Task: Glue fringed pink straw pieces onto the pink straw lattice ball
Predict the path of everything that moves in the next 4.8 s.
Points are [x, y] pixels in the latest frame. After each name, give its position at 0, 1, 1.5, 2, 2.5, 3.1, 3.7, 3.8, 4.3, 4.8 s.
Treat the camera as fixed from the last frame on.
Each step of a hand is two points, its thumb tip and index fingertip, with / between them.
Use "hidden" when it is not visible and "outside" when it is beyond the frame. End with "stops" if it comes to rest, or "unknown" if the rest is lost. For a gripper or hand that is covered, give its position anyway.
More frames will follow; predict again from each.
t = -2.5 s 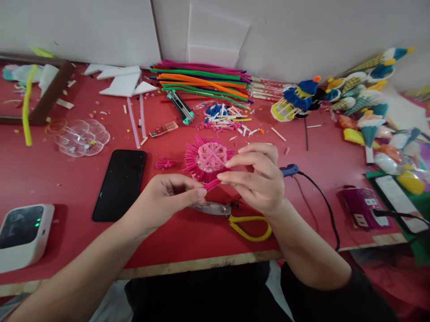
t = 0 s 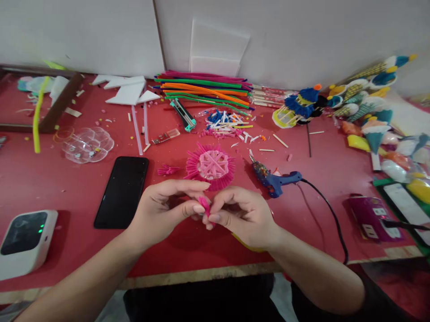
pink straw lattice ball with fringe: [211, 166] [211, 166] [211, 168] [209, 168] [204, 165] [193, 163] [199, 161] stops
fringed pink straw piece: [205, 206] [208, 199] [244, 152] [247, 151] [243, 152] [217, 193] [207, 186] stops
left hand: [209, 207]/[209, 193] [199, 198]/[211, 202] [208, 161]/[189, 130] [212, 165]/[197, 149] [206, 166]/[191, 152] [203, 193]/[174, 138] [195, 184]/[201, 179] [196, 183]/[202, 180] [198, 180]/[204, 179] [199, 181]/[207, 183]
right hand: [208, 220]/[213, 219] [211, 201]/[207, 201] [242, 158]/[241, 161] [244, 154]/[244, 160] [240, 157]/[241, 162] [211, 181]/[215, 186] [201, 184]/[211, 189] stops

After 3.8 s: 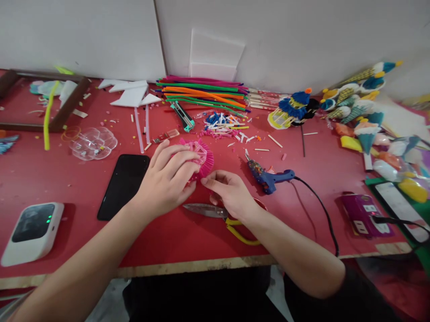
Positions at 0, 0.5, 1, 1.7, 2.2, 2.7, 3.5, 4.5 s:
pink straw lattice ball with fringe: [196, 158] [195, 158] [194, 157] [193, 158] [193, 158] [202, 168] [203, 170] [204, 174]
fringed pink straw piece: [204, 182] [203, 181] [203, 181] [203, 186] [204, 186] [204, 200] [204, 205] [203, 211]
scissors with yellow and red handles: [226, 213] [226, 213] [226, 213] [226, 213] [228, 214] [264, 202] [255, 200] [253, 211]
left hand: [193, 179]/[199, 176] [195, 176]/[201, 175] [196, 177]/[203, 178] [195, 179]/[202, 178] [195, 179]/[203, 179] [200, 191]/[207, 191] [199, 193]/[205, 194] [199, 199]/[206, 199]
right hand: [197, 179]/[208, 185] [197, 178]/[207, 186] [198, 179]/[206, 187] [226, 190]/[229, 175] [263, 222]/[248, 218] [269, 220]/[280, 200] [259, 217]/[276, 201] [255, 233]/[273, 213]

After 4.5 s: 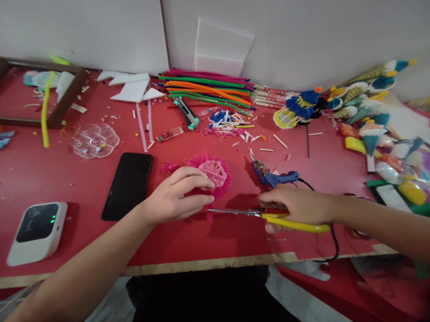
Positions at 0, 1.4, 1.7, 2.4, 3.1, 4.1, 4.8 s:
right hand: [260, 235]/[277, 215] [273, 217]/[276, 210] unknown

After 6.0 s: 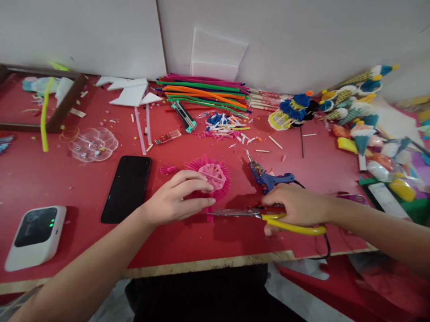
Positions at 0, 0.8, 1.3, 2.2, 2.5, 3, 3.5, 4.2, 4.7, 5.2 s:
pink straw lattice ball with fringe: [210, 179] [210, 179] [210, 177] [207, 174] [207, 173] [206, 174] [205, 165] [191, 159] [191, 162] [184, 159]
fringed pink straw piece: [210, 215] [210, 215] [209, 207] hidden hidden hidden [227, 194] stops
scissors with yellow and red handles: [259, 213] [257, 214] [256, 213] [246, 213] stops
blue hot glue gun: [266, 178] [266, 178] [266, 178] [266, 178] [266, 178] [266, 178] [266, 178] [266, 178] [290, 163] [259, 204]
left hand: [209, 203]/[216, 202] [207, 205]/[215, 203] [206, 202]/[214, 200] [208, 199]/[215, 198] [204, 195]/[210, 195] [197, 194]/[200, 163] [184, 173]/[182, 145] [177, 154]/[183, 153] [177, 159]/[187, 158] [176, 169]/[177, 159]
right hand: [259, 235]/[282, 219] [257, 238]/[280, 225] [254, 235]/[276, 226] [209, 206]/[211, 214] [201, 206]/[211, 211] [236, 188]/[230, 188] [222, 166]/[224, 172] [269, 172]/[264, 165] [293, 171]/[290, 155] [247, 207]/[238, 183]

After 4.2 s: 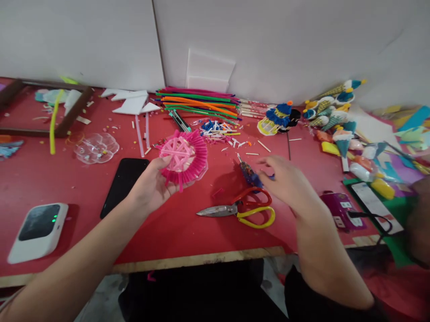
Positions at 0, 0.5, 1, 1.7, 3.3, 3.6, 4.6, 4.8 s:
pink straw lattice ball with fringe: [183, 158] [183, 162] [177, 159] [181, 162] [175, 158] [168, 155] [175, 158] [176, 158]
blue hot glue gun: [254, 176] [274, 163] [241, 196] [232, 193] [234, 192] [239, 179] [243, 173] [243, 173]
left hand: [171, 154]/[177, 154] [171, 159]/[181, 159] [169, 167]/[172, 160] [180, 173]/[170, 160] [175, 166]/[166, 157] [164, 163]/[159, 151] [171, 165]/[164, 162] [172, 166]/[164, 157]
right hand: [256, 171]/[252, 165] [279, 171]/[276, 157] [235, 202]/[227, 181] [232, 200]/[228, 189] [233, 200]/[232, 192] [240, 187]/[235, 177] [217, 195]/[210, 195] [217, 190]/[210, 194]

